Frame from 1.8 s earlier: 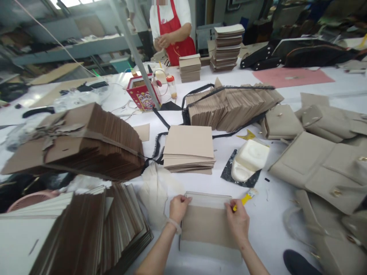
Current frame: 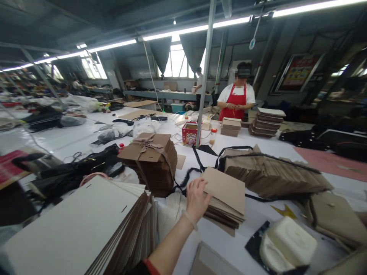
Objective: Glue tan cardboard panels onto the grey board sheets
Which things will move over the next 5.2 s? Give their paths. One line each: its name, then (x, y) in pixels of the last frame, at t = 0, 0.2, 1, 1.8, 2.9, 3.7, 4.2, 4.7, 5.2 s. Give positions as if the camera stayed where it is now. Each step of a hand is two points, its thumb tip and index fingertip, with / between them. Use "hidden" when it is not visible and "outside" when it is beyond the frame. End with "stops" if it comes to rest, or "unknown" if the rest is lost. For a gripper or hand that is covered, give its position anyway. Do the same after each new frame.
yellow glue brush: hidden hidden outside outside outside (292, 264) (291, 274) (276, 208) (221, 171)
grey slotted board sheet: (77, 225) (77, 225) (152, 247) outside outside stops
left hand: (213, 195)/(211, 185) (216, 217)/(213, 203) outside outside (218, 211)/(215, 195) (231, 178)/(226, 170) (226, 182)/(223, 174) (234, 219)/(234, 208) (231, 212)/(232, 205)

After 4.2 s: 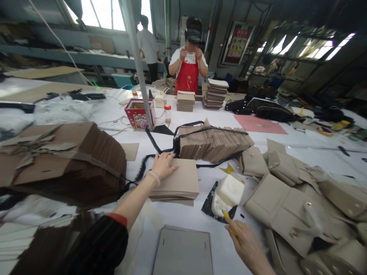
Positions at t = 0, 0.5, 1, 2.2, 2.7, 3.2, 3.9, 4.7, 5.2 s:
yellow glue brush: (229, 223) (218, 183) (170, 158) (254, 224) outside outside (224, 268) stops
tan cardboard panel: (178, 176) (178, 176) (178, 176) (176, 174) (194, 233) outside (184, 268) stops
left hand: (179, 166)/(176, 158) (186, 203)/(186, 192) (184, 196)/(184, 189) (178, 188)/(180, 189) (168, 256)/(163, 244) outside outside outside outside
right hand: (226, 229)/(223, 222) (218, 178)/(212, 176) (170, 151)/(172, 157) (256, 232)/(246, 217) outside outside outside outside outside

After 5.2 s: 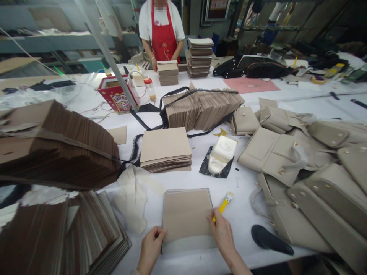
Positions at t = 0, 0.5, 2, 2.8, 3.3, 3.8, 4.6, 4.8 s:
yellow glue brush: (222, 207) (222, 207) (224, 201) (212, 195) hidden hidden (221, 207) (229, 199)
translucent white strip: hidden hidden hidden hidden (125, 184) (147, 193) (198, 229) (191, 218)
left hand: (166, 229)/(163, 239) (164, 229)/(164, 238) (192, 234)/(190, 213) (190, 232)/(187, 217) (137, 195)/(136, 193) (152, 200)/(153, 200) (189, 238)/(193, 227) (177, 222)/(174, 225)
right hand: (211, 216)/(211, 218) (210, 217)/(212, 220) (220, 216)/(219, 201) (209, 198)/(209, 198) unknown

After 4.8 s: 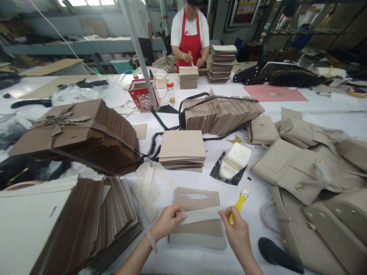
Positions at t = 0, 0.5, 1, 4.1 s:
yellow glue brush: (239, 205) (229, 194) (228, 191) (237, 219)
grey slotted board sheet: (29, 228) (29, 228) (29, 228) (195, 239)
translucent white strip: (201, 215) (198, 196) (197, 195) (195, 201)
left hand: (187, 216)/(184, 218) (181, 194)/(178, 199) (179, 194)/(177, 198) (171, 228)/(171, 218)
right hand: (221, 212)/(227, 219) (216, 198)/(217, 203) (214, 196)/(215, 200) (221, 229)/(231, 237)

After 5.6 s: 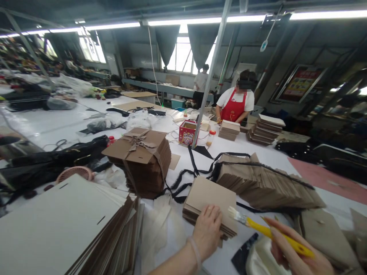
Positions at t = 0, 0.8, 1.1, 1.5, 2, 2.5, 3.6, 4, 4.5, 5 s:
yellow glue brush: (267, 231) (227, 182) (241, 198) (263, 236) outside outside outside outside outside outside
tan cardboard panel: (212, 199) (212, 199) (212, 199) (212, 199) (228, 193) outside outside outside stops
left hand: (226, 235)/(225, 215) (221, 221)/(221, 211) (219, 221)/(222, 213) (219, 224)/(220, 218) (222, 212)/(222, 215) outside outside stops
right hand: (273, 232)/(268, 222) (232, 175)/(231, 181) (239, 199)/(238, 203) (262, 240)/(258, 244) outside outside outside outside outside outside

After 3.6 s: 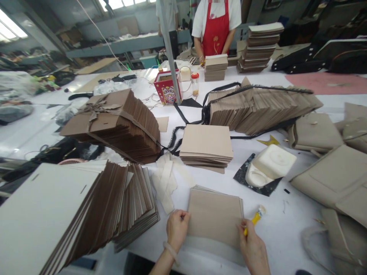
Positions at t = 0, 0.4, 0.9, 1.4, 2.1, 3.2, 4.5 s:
yellow glue brush: (255, 219) (253, 221) (254, 221) (253, 223) (255, 221) (254, 222) (240, 212)
left hand: (188, 213)/(188, 218) (189, 213)/(189, 217) (189, 213)/(189, 217) (188, 213)/(189, 217) (187, 214)/(189, 217) (187, 213)/(188, 217) (219, 235)/(215, 212)
right hand: (240, 227)/(241, 228) (241, 228)/(239, 229) (242, 228)/(239, 228) (240, 227)/(239, 226) (239, 226)/(240, 226) (242, 229)/(239, 227) (239, 217)/(234, 205)

